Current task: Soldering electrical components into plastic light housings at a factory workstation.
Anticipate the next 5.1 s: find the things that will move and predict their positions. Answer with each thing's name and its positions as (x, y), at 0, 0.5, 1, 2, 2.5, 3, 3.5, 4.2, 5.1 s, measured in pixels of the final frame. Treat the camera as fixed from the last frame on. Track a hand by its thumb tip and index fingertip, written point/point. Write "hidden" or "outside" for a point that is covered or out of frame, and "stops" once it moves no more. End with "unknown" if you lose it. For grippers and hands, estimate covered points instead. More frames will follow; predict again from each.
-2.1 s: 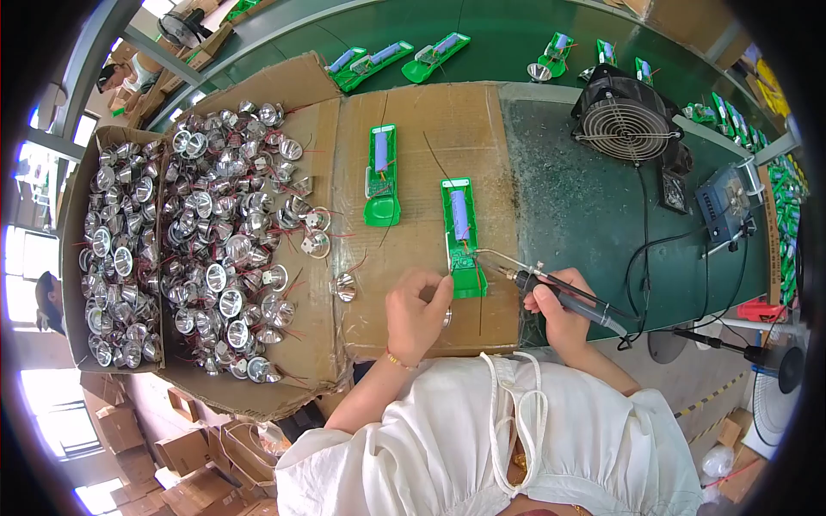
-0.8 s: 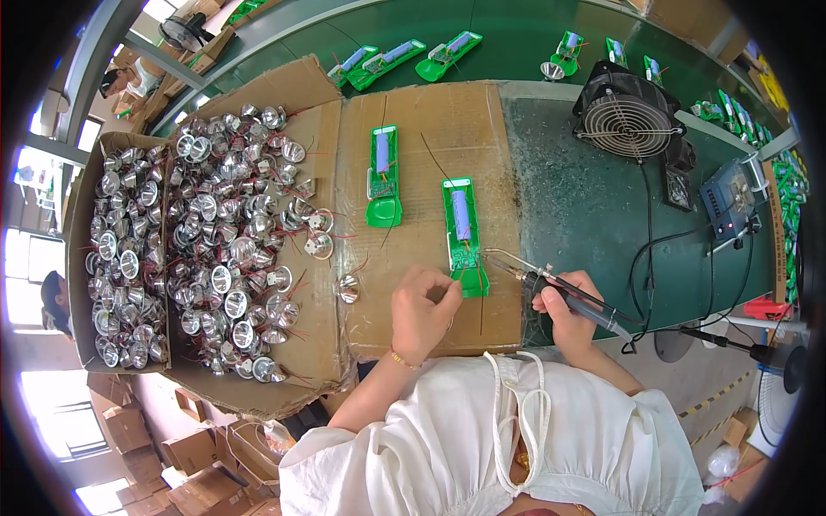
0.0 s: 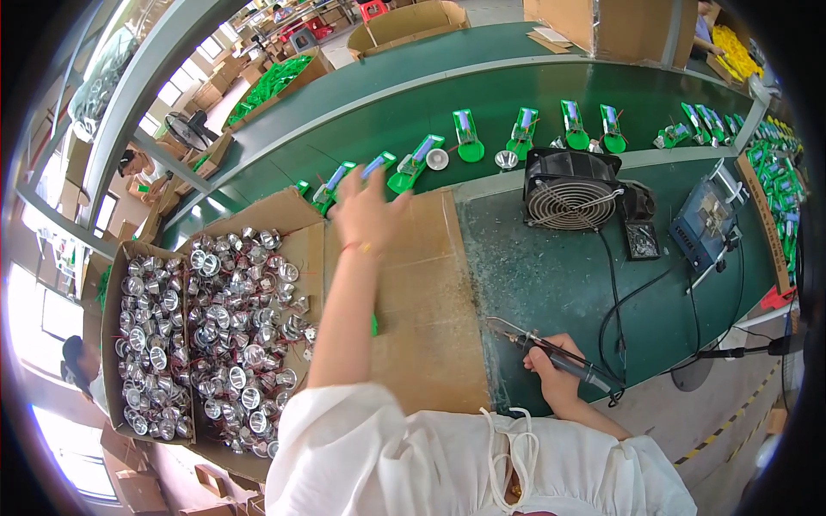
soldering iron with solder feeder: (563, 359) (565, 345) (549, 366) (502, 373) (511, 374) (511, 376) (522, 376) (552, 356) (549, 352)
green light housing with battery: (374, 322) (417, 335) (418, 338) (418, 338) (418, 338) (418, 338) (418, 338) (433, 257) (446, 130)
green light housing with battery: (416, 163) (416, 163) (416, 163) (416, 163) (416, 163) (416, 163) (416, 163) (416, 163) (442, 198)
silver reflector cup with wires: (336, 387) (336, 387) hidden hidden hidden hidden hidden (414, 326) (426, 156)
left hand: (405, 194)/(378, 168) (432, 355)/(403, 320) (388, 367)/(386, 368) (420, 368)/(417, 371) (420, 368)/(417, 372) (424, 368)/(418, 373) (424, 367)/(418, 373) (419, 296)/(413, 308) (441, 235)/(430, 237)
right hand: (532, 347)/(538, 345) (546, 336)/(548, 332) (528, 360)/(531, 354) (475, 367)/(483, 365) (486, 367)/(494, 363) (486, 371)/(494, 367) (499, 367)/(505, 362) (527, 347)/(533, 347) (521, 344)/(527, 343)

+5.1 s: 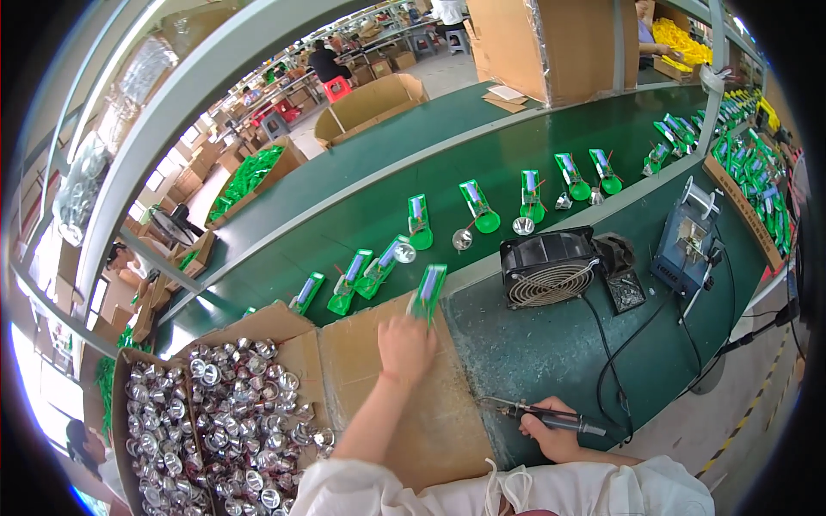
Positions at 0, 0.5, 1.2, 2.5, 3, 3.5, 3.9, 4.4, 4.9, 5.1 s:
soldering iron with solder feeder: (552, 417) (558, 409) (565, 413) (512, 423) (521, 426) (524, 430) (518, 427) (522, 425) (498, 424) (496, 424)
green light housing with battery: (426, 297) (426, 397) stops
left hand: (431, 329)/(421, 333) (341, 428)/(319, 416) (355, 432)/(349, 423) (428, 417)/(423, 424) (426, 423)/(414, 420) (422, 437)/(419, 432) (435, 424)/(431, 426) unknown
right hand: (524, 415)/(530, 413) (532, 402)/(536, 402) (534, 407)/(539, 404) (487, 423)/(492, 417) (496, 427)/(502, 420) (498, 430)/(503, 423) (492, 427)/(498, 421) (500, 424)/(506, 416) (480, 427)/(480, 407) (478, 426)/(476, 406)

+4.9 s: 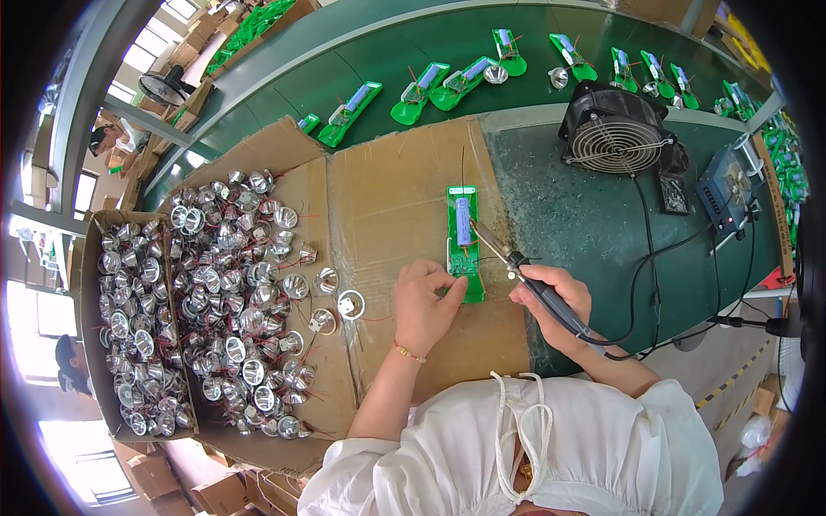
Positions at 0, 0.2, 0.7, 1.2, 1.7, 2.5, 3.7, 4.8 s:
soldering iron with solder feeder: (545, 292) (544, 291) (512, 287) (508, 286) (500, 286) (577, 293) (603, 300) (556, 310)
green light housing with battery: (463, 244) (463, 244) (486, 260) (485, 261) (481, 254) (403, 76) (435, 67) (435, 67)
silver reflector cup with wires: hidden hidden hidden (461, 331) (426, 236) (378, 116) (412, 96) (412, 96)
silver reflector cup with wires: (351, 304) (351, 304) (351, 304) (351, 304) (351, 304) (351, 304) (351, 304) (442, 302)
left hand: (460, 280)/(453, 284) (458, 280)/(451, 283) (465, 297)/(461, 289) (465, 289)/(463, 284) (466, 294)/(466, 284) (391, 68)/(384, 61) (366, 324)/(361, 306) (455, 290)/(449, 291)
right hand: (523, 292)/(528, 266) (521, 290)/(525, 264) (500, 290)/(494, 266) (491, 289)/(485, 262) (491, 285)/(484, 260) (551, 285)/(558, 267) (578, 288)/(585, 273) (529, 307)/(536, 299)

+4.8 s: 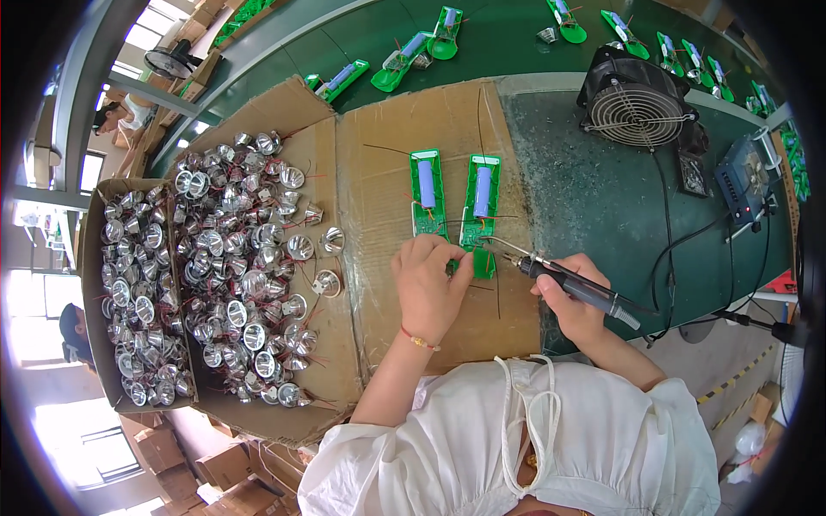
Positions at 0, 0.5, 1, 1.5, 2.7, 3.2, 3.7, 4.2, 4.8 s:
soldering iron with solder feeder: (570, 283) (572, 287) (578, 285) (589, 285) (567, 278) (579, 280) (615, 279) (616, 280) (616, 270)
green light housing with battery: (480, 215) (480, 215) (480, 215) (480, 215) (480, 215) (480, 215) (503, 172) (568, 34) (568, 34)
green light housing with battery: (427, 200) (427, 200) (427, 200) (399, 187) (348, 175) stops
silver reflector cup with wires: (452, 268) (452, 269) (444, 274) (437, 280) (438, 266) (439, 265) (473, 245) (533, 48) (533, 48)
left hand: (465, 256)/(459, 256) (466, 255)/(460, 256) (463, 254)/(456, 254) (384, 217)/(376, 207) (459, 253)/(452, 255) (458, 252)/(451, 253) (475, 203)/(467, 213) (408, 59)/(397, 59) (399, 260)/(385, 261)
right hand: (542, 276)/(550, 269) (544, 277)/(553, 273) (554, 278)/(561, 272) (563, 275)/(568, 271) (540, 267)/(545, 263) (554, 270)/(559, 264) (587, 261)/(592, 261) (580, 261)/(586, 260) (595, 254)/(595, 253)

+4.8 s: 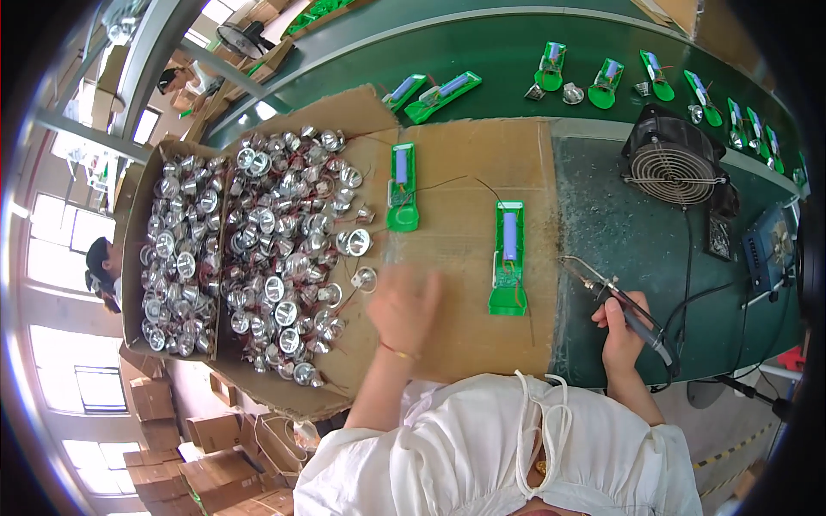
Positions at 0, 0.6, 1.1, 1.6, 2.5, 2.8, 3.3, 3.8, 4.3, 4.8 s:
soldering iron with solder feeder: (629, 316) (610, 335) (591, 333) (601, 331) (588, 325) (591, 324) (614, 329) (623, 320) (625, 314) (619, 319)
green light housing with battery: (508, 258) (508, 258) (508, 258) (508, 258) (508, 258) (508, 258) (509, 256) (550, 86) stops
green light housing with battery: (443, 95) (443, 95) (443, 95) (443, 95) (443, 95) (443, 95) (443, 95) (492, 83) (490, 176) (493, 247)
left hand: (433, 273)/(420, 271) (463, 292)/(461, 290) (499, 293)/(493, 291) (499, 291)/(494, 292) (498, 292)/(489, 296) (498, 292)/(489, 298) (497, 289)/(488, 293) (490, 110)/(475, 105) (486, 222)/(475, 228) (367, 263)/(348, 281)
right hand: (611, 297)/(612, 296) (585, 323)/(592, 315) (566, 322)/(574, 316) (579, 319)/(584, 313) (562, 313)/(567, 309) (565, 312)/(570, 310) (588, 310)/(594, 308) (597, 300)/(602, 300) (603, 296)/(606, 294) (599, 304)/(604, 303)

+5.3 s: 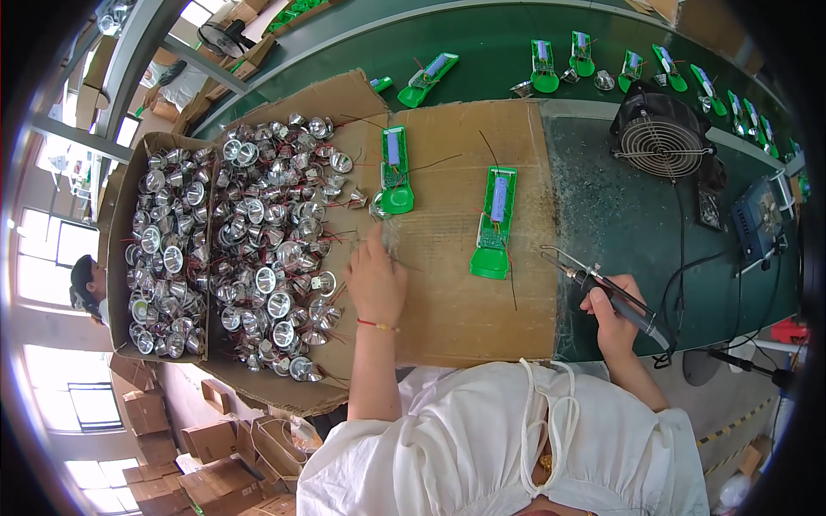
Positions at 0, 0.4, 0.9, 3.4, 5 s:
soldering iron with solder feeder: (617, 302) (612, 301) (578, 283) (603, 293) (589, 295)
silver reflector cup with wires: (397, 275) (429, 282) (474, 292) hidden (457, 269)
left hand: (392, 260)/(382, 240) (435, 267)/(429, 264) (484, 250)/(476, 255) (450, 265)/(442, 261) (475, 258)/(469, 259)
right hand: (596, 287)/(601, 285) (586, 286)/(593, 283) (551, 272)/(559, 269) (580, 278)/(585, 278) (563, 285)/(570, 279)

